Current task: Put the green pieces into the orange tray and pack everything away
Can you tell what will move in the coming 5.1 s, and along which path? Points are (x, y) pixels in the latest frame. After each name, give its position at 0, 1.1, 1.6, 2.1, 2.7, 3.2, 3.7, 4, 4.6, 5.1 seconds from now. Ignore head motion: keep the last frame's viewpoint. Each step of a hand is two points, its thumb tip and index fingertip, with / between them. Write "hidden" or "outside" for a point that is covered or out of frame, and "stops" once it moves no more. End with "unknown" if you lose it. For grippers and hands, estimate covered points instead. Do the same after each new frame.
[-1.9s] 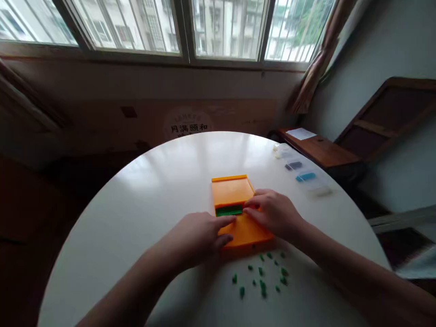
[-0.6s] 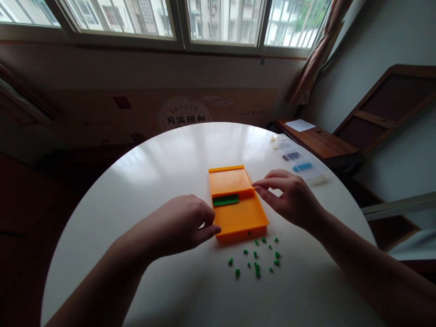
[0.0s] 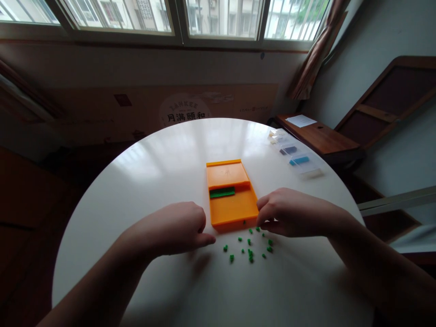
small green piece: (225, 248) hidden hidden hidden hidden hidden (227, 203) (224, 207) (239, 198) (237, 192)
small green piece: hidden hidden hidden hidden (241, 198) (235, 211) stops
left hand: (215, 239)/(193, 245) (208, 240)/(193, 241) (201, 236)/(197, 241) (193, 235)/(193, 242) (192, 237)/(192, 244) (211, 211)/(211, 221) (222, 205)/(222, 211) (207, 197)/(210, 201) (214, 202)/(216, 181) (220, 219)/(215, 186)
right hand: (268, 225)/(267, 233) (261, 217)/(251, 221) (259, 197)/(247, 198) (248, 194)/(235, 190) (248, 197)/(239, 198) (250, 193)/(238, 192) (247, 196)/(235, 198) (236, 206)/(224, 209) (243, 198)/(240, 202) (249, 193)/(237, 192)

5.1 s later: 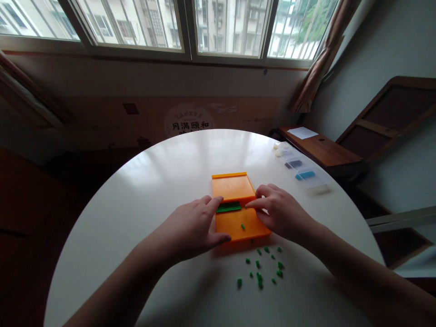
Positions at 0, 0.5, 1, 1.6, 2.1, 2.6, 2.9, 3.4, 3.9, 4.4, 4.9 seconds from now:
small green piece: (239, 282) (239, 282) (239, 282) (239, 282) (240, 251) (240, 224) (241, 209) (246, 212) (248, 213) (248, 208) (244, 207)
left hand: (228, 237)/(222, 200) (225, 241)/(222, 202) (224, 241)/(222, 203) (231, 268)/(232, 282) (234, 276)/(229, 291) (226, 253)/(230, 266) (235, 217)/(239, 220) (245, 217)/(246, 217) (240, 219)/(245, 214) (220, 213)/(220, 190) (226, 232)/(221, 203)
right hand: (257, 209)/(245, 207) (255, 206)/(243, 203) (253, 207)/(241, 205) (264, 210)/(252, 209) (266, 213)/(253, 212) (266, 208)/(253, 208) (254, 213)/(244, 211) (252, 221)/(242, 214) (254, 220)/(248, 216) (251, 209)/(251, 209) (249, 207)/(247, 208)

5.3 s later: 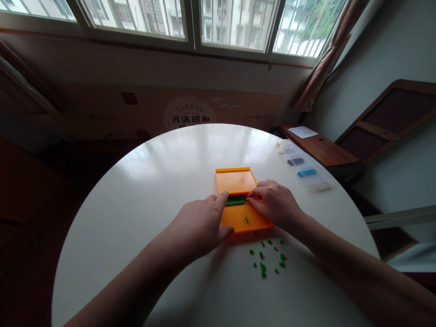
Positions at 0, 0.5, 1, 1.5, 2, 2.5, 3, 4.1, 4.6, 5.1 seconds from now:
small green piece: (246, 220) (246, 220) (246, 220) (246, 220) (246, 220) (246, 220) (247, 203) (245, 202) hidden hidden
left hand: (230, 228)/(227, 195) (228, 233)/(227, 194) (227, 232)/(227, 194) (227, 232)/(228, 195) (228, 232)/(227, 194) (228, 229)/(225, 192) (226, 232)/(228, 194) (226, 233)/(227, 194) (226, 232)/(225, 193) (244, 258)/(243, 272)
right hand: (250, 198)/(250, 199) (250, 198)/(249, 199) (250, 197)/(249, 199) (249, 197)/(249, 199) (252, 196)/(251, 196) (260, 219)/(246, 224) (261, 202)/(247, 201) (258, 203)/(246, 202) (264, 198)/(251, 197) (285, 237)/(276, 242)

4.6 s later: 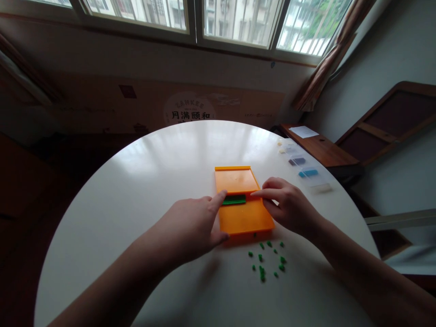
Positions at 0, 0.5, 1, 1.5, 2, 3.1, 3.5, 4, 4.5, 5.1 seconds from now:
small green piece: (251, 254) (251, 254) (251, 254) (251, 254) (251, 254) hidden hidden (239, 218) (250, 206) (249, 204)
left hand: (224, 234)/(224, 193) (243, 263)/(241, 278) (250, 280)/(257, 290) (249, 274)/(251, 283) (235, 256)/(235, 273) (237, 251)/(234, 264) (230, 217)/(231, 226) (226, 207)/(231, 210) (221, 200)/(218, 201) (223, 202)/(216, 206)
right hand: (264, 199)/(251, 197) (286, 241)/(276, 246) (293, 238)/(283, 245) (295, 238)/(285, 247) (291, 245)/(283, 253) (288, 244)/(281, 250) (272, 214)/(265, 213) (253, 218)/(240, 217) (257, 208)/(249, 208) (253, 203)/(250, 204)

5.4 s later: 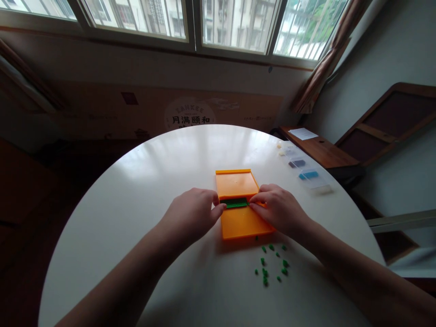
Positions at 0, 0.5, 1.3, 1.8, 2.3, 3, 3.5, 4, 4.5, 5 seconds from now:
small green piece: (256, 272) (256, 272) (256, 272) hidden hidden (250, 211) (251, 212) (249, 206) stops
left hand: (224, 205)/(219, 210) (225, 207)/(220, 207) (226, 204)/(218, 205) (223, 200)/(208, 209) (224, 201)/(210, 209) stops
right hand: (252, 203)/(250, 204) (251, 202)/(250, 204) (257, 205)/(254, 204) (263, 267)/(272, 275) (260, 275)/(271, 283) (253, 212)/(250, 214) (255, 212)/(251, 212) (254, 205)/(251, 206) stops

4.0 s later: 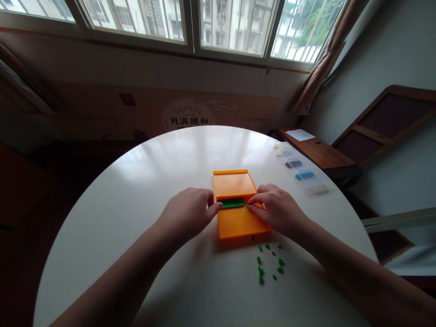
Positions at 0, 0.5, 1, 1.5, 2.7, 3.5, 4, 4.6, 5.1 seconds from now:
small green piece: (259, 261) (259, 261) (259, 261) (259, 261) (257, 219) (252, 210) (248, 203) (246, 201) (244, 201)
right hand: (251, 205)/(248, 206) (248, 204)/(247, 205) (249, 205)/(248, 206) (248, 205)/(247, 206) (263, 221)/(259, 221) (257, 209)/(253, 208) (254, 202)/(250, 202) (254, 202)/(247, 201) (251, 201)/(246, 201)

